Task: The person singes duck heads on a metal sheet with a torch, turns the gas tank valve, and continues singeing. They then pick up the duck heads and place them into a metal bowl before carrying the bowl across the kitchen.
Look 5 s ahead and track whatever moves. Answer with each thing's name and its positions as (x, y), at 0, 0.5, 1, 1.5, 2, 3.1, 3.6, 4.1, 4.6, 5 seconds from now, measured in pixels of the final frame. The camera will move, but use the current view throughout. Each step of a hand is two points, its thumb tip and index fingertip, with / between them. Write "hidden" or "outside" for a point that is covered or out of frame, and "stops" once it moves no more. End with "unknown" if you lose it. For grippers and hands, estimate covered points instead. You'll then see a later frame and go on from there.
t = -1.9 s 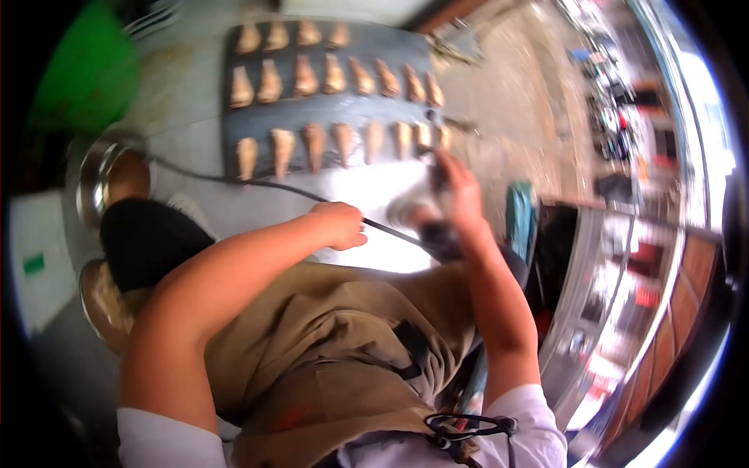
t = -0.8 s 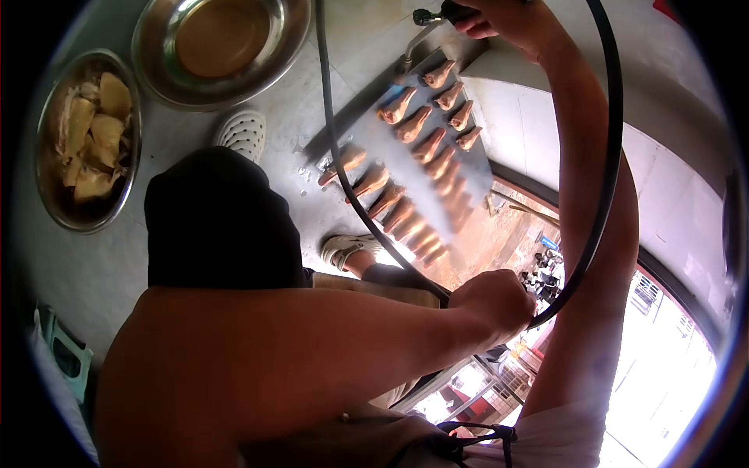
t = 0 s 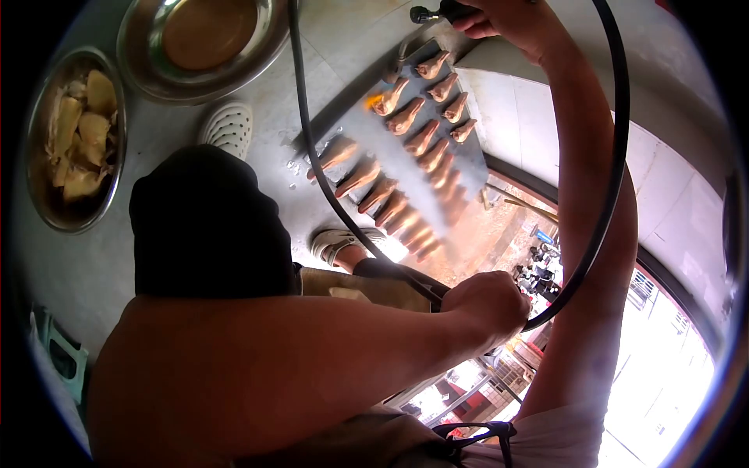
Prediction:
gas torch with black handle: (445, 13) (443, 6) (440, 13) (443, 19) (451, 25) (471, 52) (470, 55) (469, 59) (482, 61) (495, 85)
black gas hose: (535, 323) (536, 320) (535, 320) (532, 322) (530, 323) (526, 324) (524, 326) stops
right hand: outside/(454, 2) outside outside/(447, 11) (453, 6)/(452, 17) (460, 12)/(459, 25) (479, 38)/(475, 47) (477, 42)/(474, 50) (478, 44)/(474, 41) (492, 50)/(485, 50) (505, 71)/(501, 73)

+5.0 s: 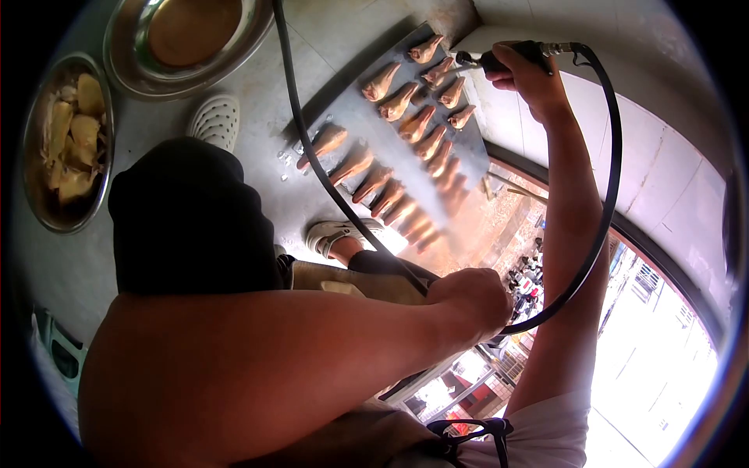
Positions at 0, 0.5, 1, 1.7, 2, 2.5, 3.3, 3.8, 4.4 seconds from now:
gas torch with black handle: (487, 61) (484, 71) (477, 77) (476, 73) (475, 75) (484, 90) (492, 108) stops
black gas hose: (518, 328) (517, 330) (515, 333) (513, 333) (513, 332) (511, 334) (504, 337) stops
left hand: (508, 303)/(479, 309) (508, 302)/(479, 309) (505, 301)/(477, 307) (504, 303)/(474, 309) (500, 301)/(472, 309) (499, 297)/(472, 307) (491, 303)/(467, 309) (489, 307)/(463, 308) (487, 305)/(460, 307)
right hand: (497, 45)/(493, 49) (489, 58)/(487, 59) (481, 67)/(479, 67) (480, 66)/(478, 65) (478, 67)/(476, 66) (492, 82)/(486, 80) (497, 102)/(493, 100) (499, 102)/(492, 110) (501, 103)/(494, 111)

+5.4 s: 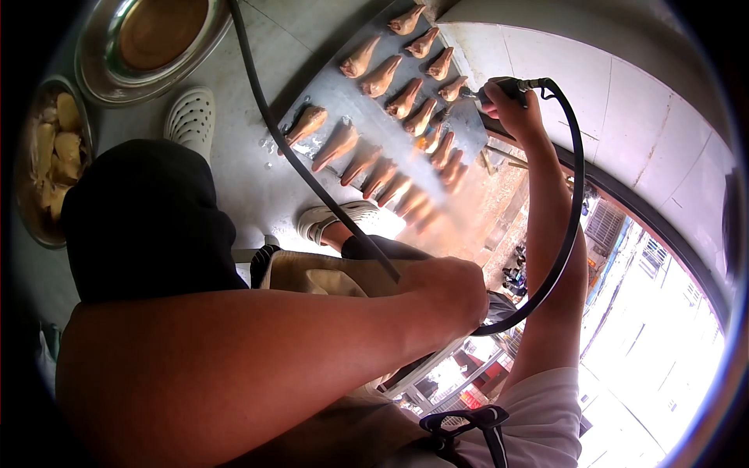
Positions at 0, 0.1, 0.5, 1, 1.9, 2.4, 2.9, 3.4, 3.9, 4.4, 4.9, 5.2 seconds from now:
gas torch with black handle: (483, 94) (483, 93) (483, 96) (490, 105) (507, 134) (502, 140) (498, 137) (499, 143) (499, 148) (504, 161) stops
black gas hose: (493, 329) (493, 329) (490, 330) (477, 338) (461, 340) (465, 337) (463, 336) stops
right hand: (489, 84)/(486, 87) (488, 84)/(485, 88) (484, 90)/(482, 92) (487, 102)/(487, 108) (509, 130)/(506, 130) (505, 134)/(502, 147) (501, 133)/(498, 141) (502, 139)/(498, 143) (503, 144)/(499, 152) (508, 158)/(506, 169) (504, 157)/(502, 167) (504, 157)/(503, 157)

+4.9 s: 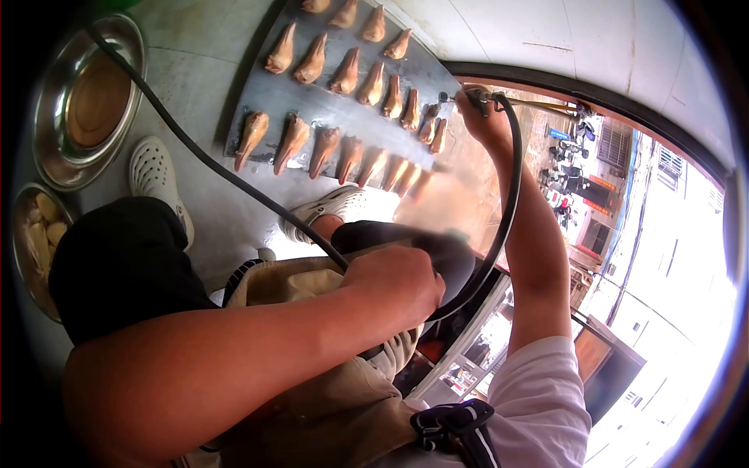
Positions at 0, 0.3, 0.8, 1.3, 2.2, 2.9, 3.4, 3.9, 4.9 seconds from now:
gas torch with black handle: (461, 98) (460, 98) (461, 100) (461, 108) (475, 120) (475, 130) (474, 130) (474, 133) (473, 127)
left hand: (432, 281)/(411, 287) (437, 278)/(405, 289) (433, 277)/(408, 292) (430, 277)/(405, 289) (426, 281)/(400, 294) (429, 274)/(402, 289) (429, 275)/(402, 289) (429, 279)/(401, 291) (424, 288)/(397, 300)
right hand: (460, 94)/(463, 107) (461, 95)/(463, 95) (461, 98)/(463, 94) (459, 107)/(464, 101) (476, 118)/(478, 113) (475, 127)/(479, 124) stops

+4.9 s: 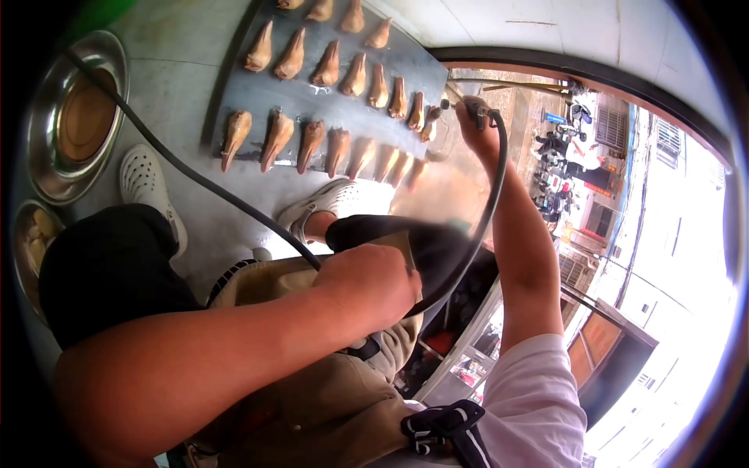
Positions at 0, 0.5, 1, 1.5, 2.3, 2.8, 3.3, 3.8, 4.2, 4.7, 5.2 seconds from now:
gas torch with black handle: (459, 106) outside outside outside outside outside outside outside outside outside outside
black gas hose: (423, 305) (456, 262) (477, 201) (462, 120) (451, 83) (451, 75) (456, 82) (451, 77) (453, 78) (462, 96) (471, 108)
left hand: (411, 274)/(384, 288) (432, 219)/(399, 253) (430, 153)/(407, 201) (403, 83)/(399, 150) (381, 52)/(390, 133) (380, 41)/(388, 123) (386, 52)/(395, 131) (379, 44)/(389, 127) (383, 46)/(388, 132) (393, 62)/(397, 139) (407, 73)/(405, 143)
right hand: (459, 105)/(462, 103) outside outside unknown

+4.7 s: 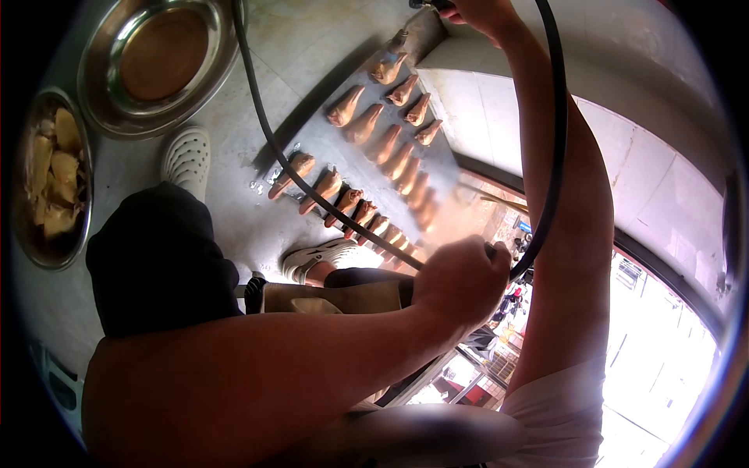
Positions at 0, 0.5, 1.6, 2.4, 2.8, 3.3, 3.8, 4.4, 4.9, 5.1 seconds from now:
gas torch with black handle: (438, 5) (451, 21) (457, 32) (473, 48) (468, 60) (465, 60) (467, 61) (478, 91) stops
black gas hose: (518, 269) (517, 272) (515, 273) (513, 277) (511, 280) (510, 279) (511, 279) (508, 288) stops
left hand: (500, 243)/(477, 272) (500, 247)/(477, 273) (499, 248)/(476, 275) (498, 252)/(474, 277) (496, 255)/(472, 280) stops
right hand: outside/(445, 1) (453, 6)/(456, 19) (459, 19)/(461, 34) (474, 36)/(474, 44) (469, 51)/(472, 51) (464, 52)/(468, 52) (466, 54)/(470, 53) (477, 83)/(479, 85) stops

